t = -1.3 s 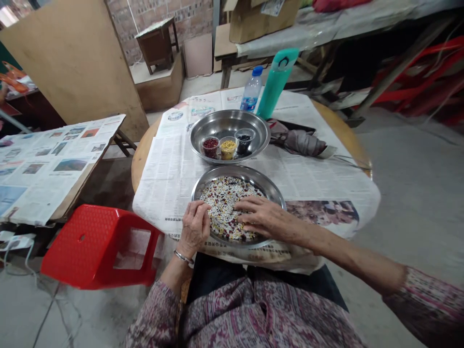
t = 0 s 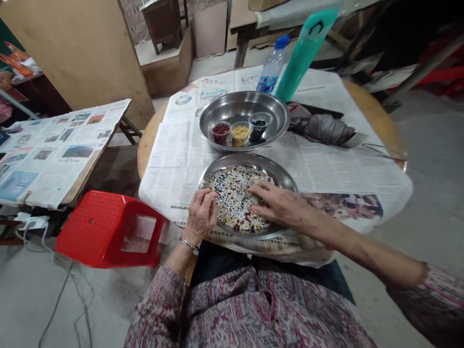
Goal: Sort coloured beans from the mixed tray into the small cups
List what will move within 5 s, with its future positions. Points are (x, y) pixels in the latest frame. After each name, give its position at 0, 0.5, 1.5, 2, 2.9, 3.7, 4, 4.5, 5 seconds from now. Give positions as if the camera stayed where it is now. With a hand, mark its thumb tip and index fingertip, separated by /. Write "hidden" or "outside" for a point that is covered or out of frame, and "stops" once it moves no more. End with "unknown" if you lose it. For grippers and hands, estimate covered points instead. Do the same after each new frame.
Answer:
right hand: (251, 204)/(246, 195) (237, 185)/(230, 186) (222, 216)/(215, 211) (259, 194)/(254, 196) (218, 197)/(216, 191) (240, 201)/(234, 202) (255, 217)/(248, 220) (244, 189)/(236, 187) (231, 201)/(221, 203)

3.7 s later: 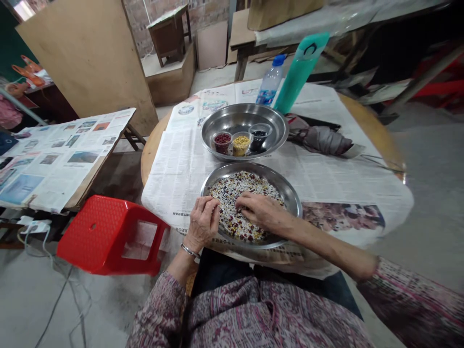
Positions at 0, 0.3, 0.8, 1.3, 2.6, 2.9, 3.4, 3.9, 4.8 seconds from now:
left hand: (218, 209)/(222, 204) (217, 209)/(222, 205) (217, 209)/(222, 205) (217, 208)/(222, 205) (242, 211)/(249, 213) (236, 228)/(239, 229) (247, 201)/(243, 186) (258, 201)/(257, 193) (255, 216)/(259, 218)
right hand: (242, 208)/(236, 210) (257, 225)/(250, 228) (246, 196)/(238, 195) (233, 208)/(223, 210) (273, 203)/(260, 199) (272, 203)/(260, 199) (279, 201)/(270, 195) (288, 200)/(280, 192) (297, 202)/(287, 190)

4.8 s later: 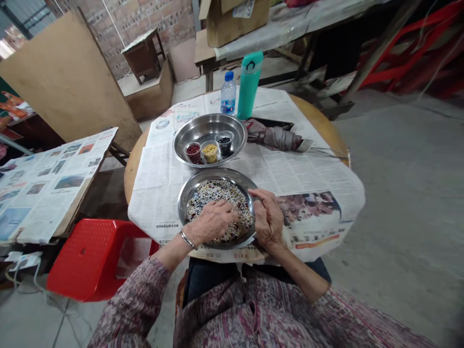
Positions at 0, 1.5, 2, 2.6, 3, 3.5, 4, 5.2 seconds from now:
left hand: (229, 220)/(233, 221) (227, 218)/(229, 198) (212, 217)/(217, 222) (213, 202)/(224, 198) (235, 214)/(239, 206) (205, 215)/(212, 218) (230, 221)/(229, 211) (194, 216)/(201, 214)
right hand: (257, 203)/(248, 193) (254, 203)/(246, 196) (252, 203)/(246, 196) (250, 203)/(245, 196) (251, 202)/(246, 195) (250, 202)/(246, 195) (250, 202)/(245, 195) (231, 214)/(228, 211)

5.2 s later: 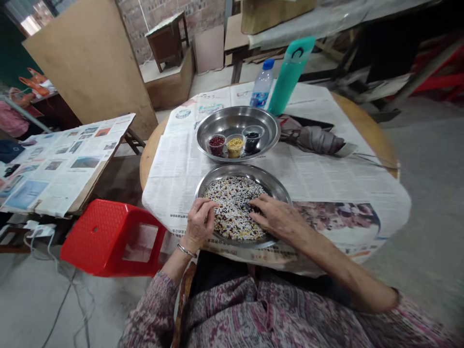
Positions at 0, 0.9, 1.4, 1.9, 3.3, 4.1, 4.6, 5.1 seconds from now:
left hand: (211, 208)/(219, 207) (206, 209)/(216, 202) (207, 208)/(217, 202) (208, 208)/(218, 203) (209, 208)/(217, 205) (203, 206)/(208, 197) (205, 206)/(214, 201) (206, 206)/(215, 205)
right hand: (251, 211)/(247, 208) (228, 223)/(222, 227) (219, 193)/(216, 187) (248, 231)/(245, 238) (218, 227)/(216, 227) (207, 199)/(206, 194) (245, 209)/(239, 211) (241, 220)/(235, 228)

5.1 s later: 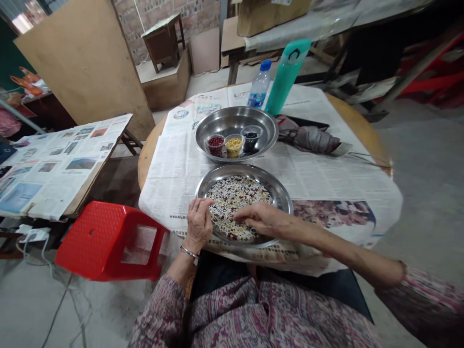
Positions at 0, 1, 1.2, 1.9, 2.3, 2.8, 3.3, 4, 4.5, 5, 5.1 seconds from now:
right hand: (242, 220)/(236, 228) (246, 194)/(239, 192) (254, 195)/(246, 188) (239, 184)/(232, 181) (229, 222)/(222, 223) (239, 191)/(231, 191) (228, 212)/(218, 213) (210, 194)/(209, 188) (248, 197)/(241, 196) (230, 217)/(226, 219) (228, 228)/(222, 229)

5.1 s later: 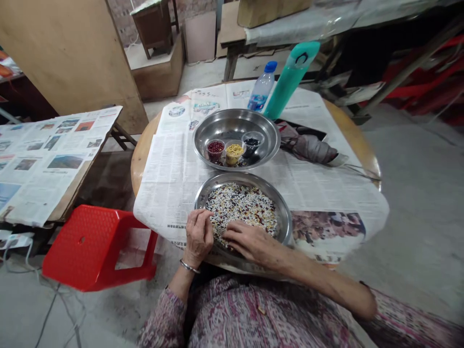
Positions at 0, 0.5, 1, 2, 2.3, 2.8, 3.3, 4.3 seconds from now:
left hand: (207, 220)/(215, 214) (208, 220)/(215, 215) (208, 220)/(214, 215) (207, 219)/(214, 214) (207, 219)/(214, 214) (207, 219)/(214, 214) (216, 220)/(223, 205) (237, 241)/(252, 242)
right hand: (229, 241)/(223, 241) (247, 202)/(241, 199) (224, 226)/(218, 228) (235, 238)/(226, 239) (236, 195)/(228, 195) (224, 226)/(223, 227) (260, 211)/(250, 202) (267, 222)/(253, 219)

